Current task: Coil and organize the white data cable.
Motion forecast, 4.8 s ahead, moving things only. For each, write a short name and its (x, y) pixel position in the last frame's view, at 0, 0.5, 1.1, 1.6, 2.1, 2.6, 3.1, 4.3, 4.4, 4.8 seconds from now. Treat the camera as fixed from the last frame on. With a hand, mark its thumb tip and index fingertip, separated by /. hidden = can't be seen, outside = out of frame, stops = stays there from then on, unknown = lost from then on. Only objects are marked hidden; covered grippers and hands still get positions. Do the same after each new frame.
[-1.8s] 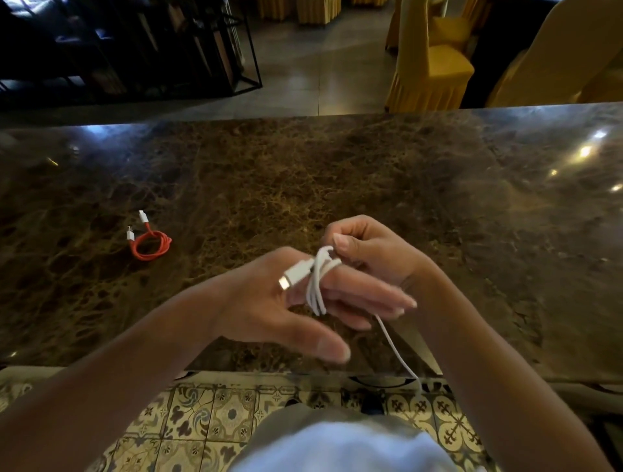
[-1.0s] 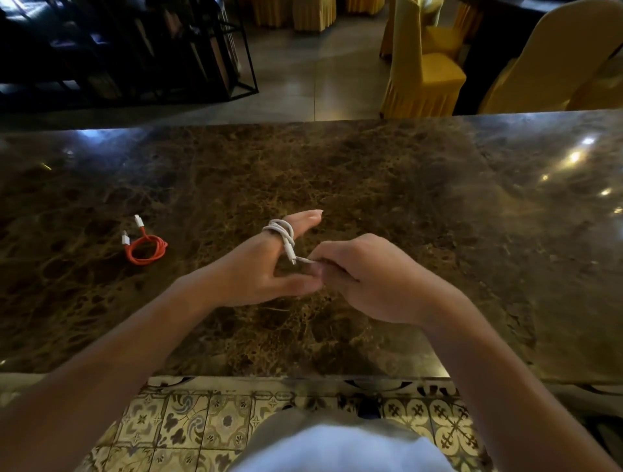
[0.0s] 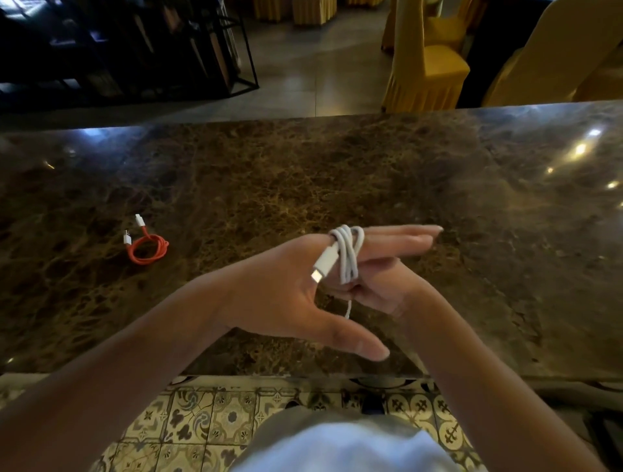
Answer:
white data cable: (344, 253) (297, 219) (297, 215) (305, 229) (312, 232) (315, 236) (297, 218) (291, 222) (290, 228) (267, 199)
left hand: (367, 347)/(408, 247) (342, 297)/(342, 194) (290, 184)/(340, 189) (297, 206)/(348, 205) (289, 199)/(364, 201) (312, 207)/(363, 205) (291, 185)/(330, 174) (263, 175)/(330, 177) (278, 191)/(322, 180) (242, 162)/(286, 158)
right hand: (323, 263)/(325, 267) (312, 258)/(325, 288) (315, 259)/(305, 250) (341, 233)/(337, 219) (354, 233)/(340, 231) (339, 241)/(325, 239) (331, 227)/(322, 210) (328, 217)/(325, 230) (365, 184)/(358, 198) (320, 243)/(318, 256)

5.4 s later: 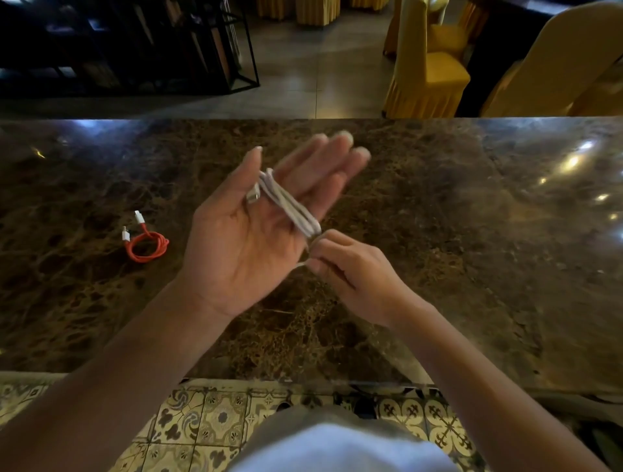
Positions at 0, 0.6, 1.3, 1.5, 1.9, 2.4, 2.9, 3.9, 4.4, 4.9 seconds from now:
white data cable: (290, 205) (303, 238) (323, 254) (316, 247) (333, 290) (325, 274) (290, 202) (322, 236) (334, 239) (336, 265)
left hand: (279, 162)/(341, 163) (336, 268)/(347, 213) (341, 271)/(361, 290) (351, 264)/(365, 279) (361, 313)/(387, 316) (370, 317)/(406, 275) (282, 154)/(321, 157) (363, 284)/(350, 224) (353, 281)/(350, 229) (353, 306)/(361, 266)
right hand: (310, 260)/(309, 264) (360, 239)/(353, 257) (331, 225)/(313, 197) (338, 228)/(314, 227) (343, 202)/(349, 225) (338, 231)/(342, 258) (332, 264)/(338, 252) (357, 220)/(360, 198) (371, 229)/(351, 214) (364, 258)/(339, 251)

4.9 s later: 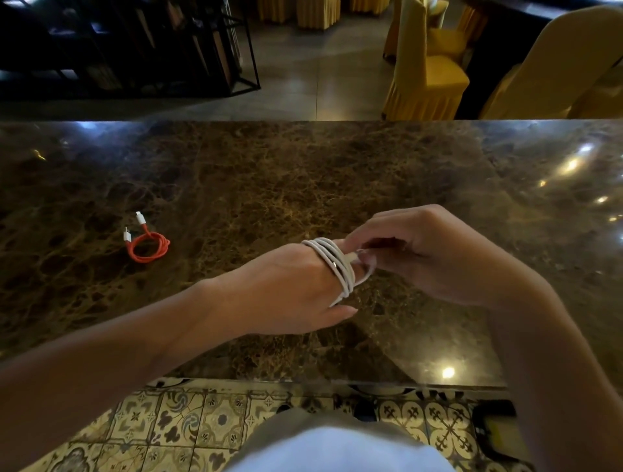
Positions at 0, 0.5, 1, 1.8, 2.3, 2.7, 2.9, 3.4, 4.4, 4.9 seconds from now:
white data cable: (337, 265) (343, 268) (333, 255) (335, 261) (353, 300) (340, 282) (343, 283) (334, 273) (322, 254) (318, 246)
left hand: (353, 305)/(361, 265) (364, 297)/(325, 302) (358, 292)/(329, 290) (363, 304)/(321, 305) (384, 339)/(339, 338) (351, 318)/(318, 325) (350, 315)/(324, 322) (348, 312)/(339, 311) (357, 312)/(359, 327) (350, 277)/(346, 201)
right hand: (364, 258)/(339, 250) (357, 270)/(343, 261) (370, 271)/(352, 259) (354, 261)/(336, 252) (356, 287)/(344, 291) (345, 274)/(338, 278) (362, 279)/(339, 286) (350, 294)/(342, 255) (329, 283)/(322, 281) (358, 226)/(352, 247)

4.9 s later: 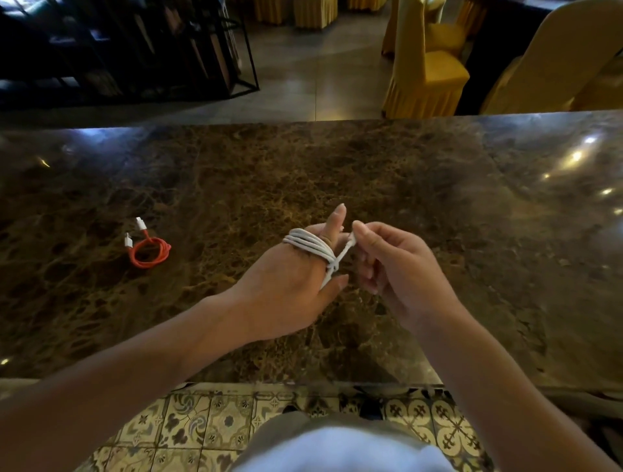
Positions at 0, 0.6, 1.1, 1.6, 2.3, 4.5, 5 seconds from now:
white data cable: (315, 248) (318, 246) (315, 228) (305, 224) (320, 222) (317, 275) (307, 277)
left hand: (349, 279)/(343, 202) (351, 286)/(337, 204) (338, 216)/(343, 210) (333, 200)/(347, 224) (342, 223)/(374, 219) (330, 246)/(364, 288) (330, 241)/(333, 287)
right hand: (356, 227)/(350, 248) (345, 252)/(334, 234) (321, 244)/(324, 215) (320, 231)/(324, 218) (332, 237)/(333, 221) (337, 251)/(332, 272) (333, 255)/(322, 272)

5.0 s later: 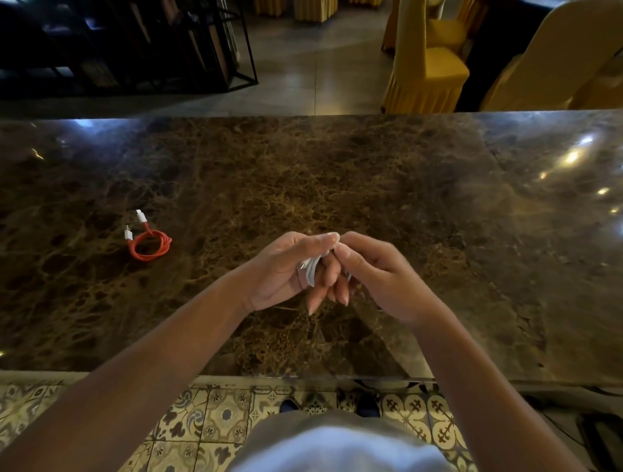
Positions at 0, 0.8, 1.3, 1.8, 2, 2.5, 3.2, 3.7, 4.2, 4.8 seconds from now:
white data cable: (312, 270) (338, 272) (311, 249) (307, 258) (304, 253) (201, 261) (164, 269) stops
left hand: (338, 233)/(339, 280) (329, 265)/(322, 258) (298, 251)/(296, 245) (300, 264)/(290, 260) (295, 260)/(284, 255) (188, 261)/(185, 252) (154, 267)/(144, 272) (156, 267)/(140, 266) (153, 265)/(132, 262) (216, 222)/(205, 205)
right hand: (338, 249)/(327, 265) (336, 249)/(341, 265) (325, 234)/(317, 251) (315, 241)/(315, 258) (316, 236)/(313, 255) (210, 246)/(210, 250) (166, 246)/(170, 243) (165, 247)/(173, 243) (178, 235)/(181, 222) (258, 190)/(251, 177)

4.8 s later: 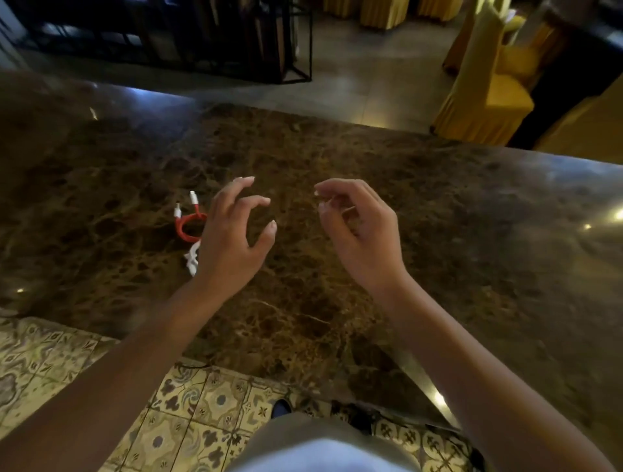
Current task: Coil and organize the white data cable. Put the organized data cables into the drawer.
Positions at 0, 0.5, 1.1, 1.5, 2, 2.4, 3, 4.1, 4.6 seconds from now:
white drawer with black handle: hidden (409, 426) (409, 426) (409, 426) (409, 426) (398, 414) (400, 432) outside outside
left hand: (272, 222)/(265, 204) (417, 275)/(412, 245) (459, 396)/(468, 342) (457, 428)/(472, 384) (418, 412)/(413, 355) (412, 415)/(413, 355) (415, 416)/(414, 357) (405, 396)/(411, 358) (238, 333)/(245, 301)
right hand: (328, 203)/(324, 187) (496, 278)/(494, 260) (562, 453)/(554, 424) outside (440, 440)/(420, 434) (427, 428)/(410, 426) (429, 471)/outside outside (388, 455)/(395, 435)

